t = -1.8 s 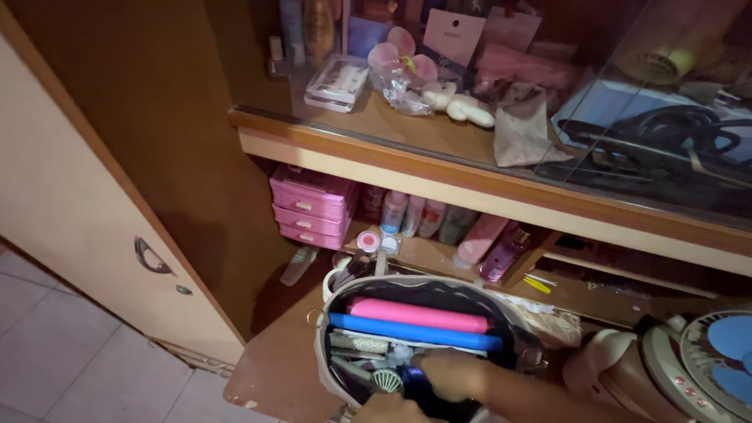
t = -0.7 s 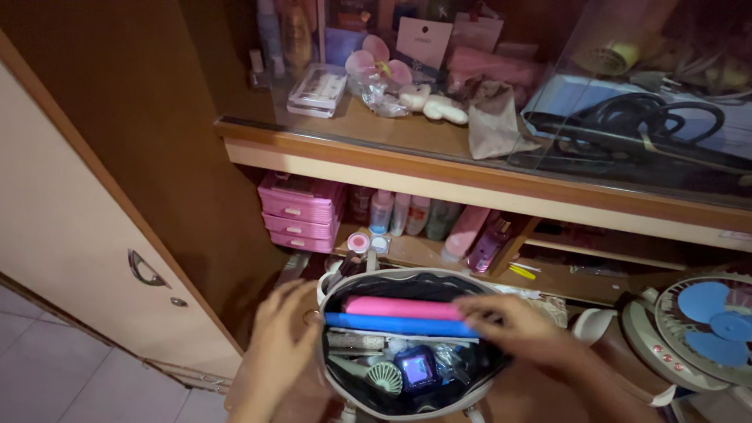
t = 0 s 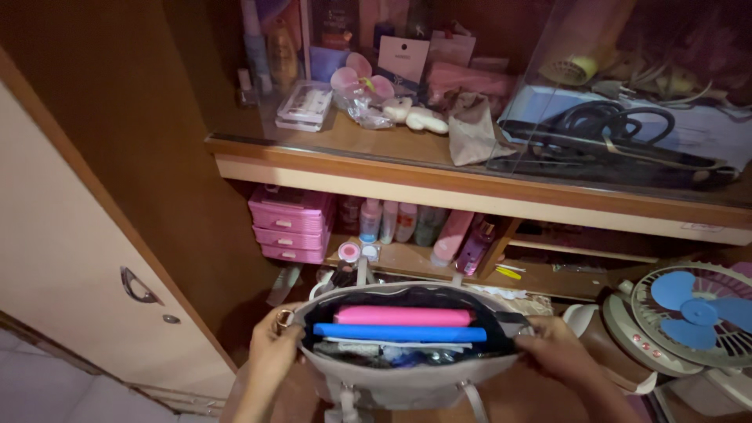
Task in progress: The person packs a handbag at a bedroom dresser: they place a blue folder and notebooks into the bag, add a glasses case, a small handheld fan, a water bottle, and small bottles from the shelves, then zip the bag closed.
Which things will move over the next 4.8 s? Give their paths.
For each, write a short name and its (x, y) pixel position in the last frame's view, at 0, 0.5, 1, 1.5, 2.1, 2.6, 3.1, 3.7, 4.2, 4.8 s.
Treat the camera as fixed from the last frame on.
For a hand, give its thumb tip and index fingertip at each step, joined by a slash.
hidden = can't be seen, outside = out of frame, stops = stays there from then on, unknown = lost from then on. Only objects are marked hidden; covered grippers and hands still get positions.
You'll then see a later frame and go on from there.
grey handbag: (409, 347) (429, 360) (439, 356) (423, 357) (423, 357) (427, 353) (429, 350) (380, 320) stops
left hand: (300, 326)/(305, 307) (330, 339)/(336, 317) (300, 363)/(312, 354) (272, 375)/(285, 364) (319, 304)/(320, 279) (359, 333)/(373, 326) (357, 326)/(371, 306) (311, 349)/(310, 313) (245, 375)/(249, 350) (251, 378)/(251, 358)
right hand: (517, 338)/(512, 339) (546, 357)/(544, 366) (554, 350)/(559, 334) (428, 363)/(422, 351) (436, 342)/(430, 323) (475, 347)/(468, 338) (477, 335)/(470, 320) (360, 234)/(359, 218) (336, 183)/(342, 161) (337, 192)/(340, 169)

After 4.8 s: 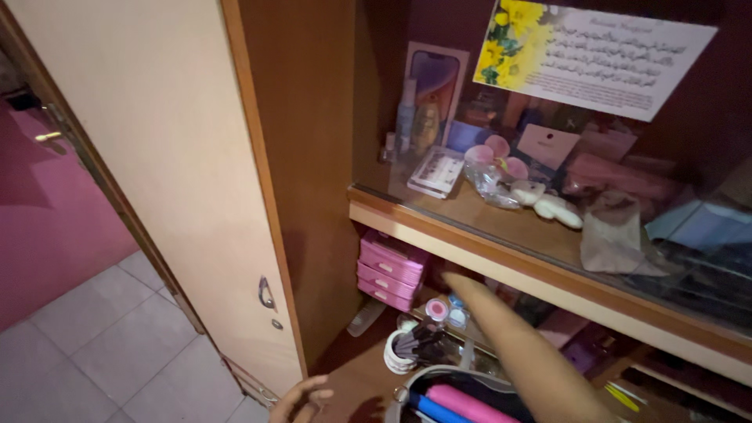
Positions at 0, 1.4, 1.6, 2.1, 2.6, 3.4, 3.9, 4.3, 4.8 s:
grey handbag: (461, 401) (461, 401) (461, 401) (461, 401) (461, 401) (461, 401) outside outside outside
translucent pink water bottle: hidden (451, 297) (485, 327) outside outside outside outside outside hidden
left hand: (317, 396)/(322, 377) (351, 400)/(362, 380) (362, 398)/(375, 381) (439, 408)/(454, 394) outside outside (452, 376)/(468, 363) (418, 358)/(432, 345) (371, 301)/(385, 286)
right hand: (440, 247)/(447, 225) (473, 314)/(465, 287) (503, 335)/(495, 305) outside/(735, 415) outside outside outside (573, 416)/(572, 403) (540, 349)/(561, 372)

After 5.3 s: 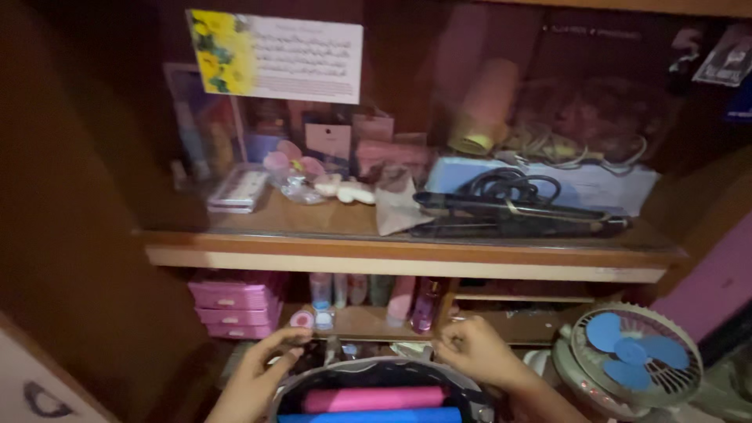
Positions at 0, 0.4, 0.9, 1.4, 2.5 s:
left hand: (298, 354)/(307, 336) (311, 353)/(320, 334) (93, 291)/(110, 257) outside outside
right hand: (435, 346)/(454, 354) (420, 343)/(435, 345) (275, 295)/(254, 251) outside outside

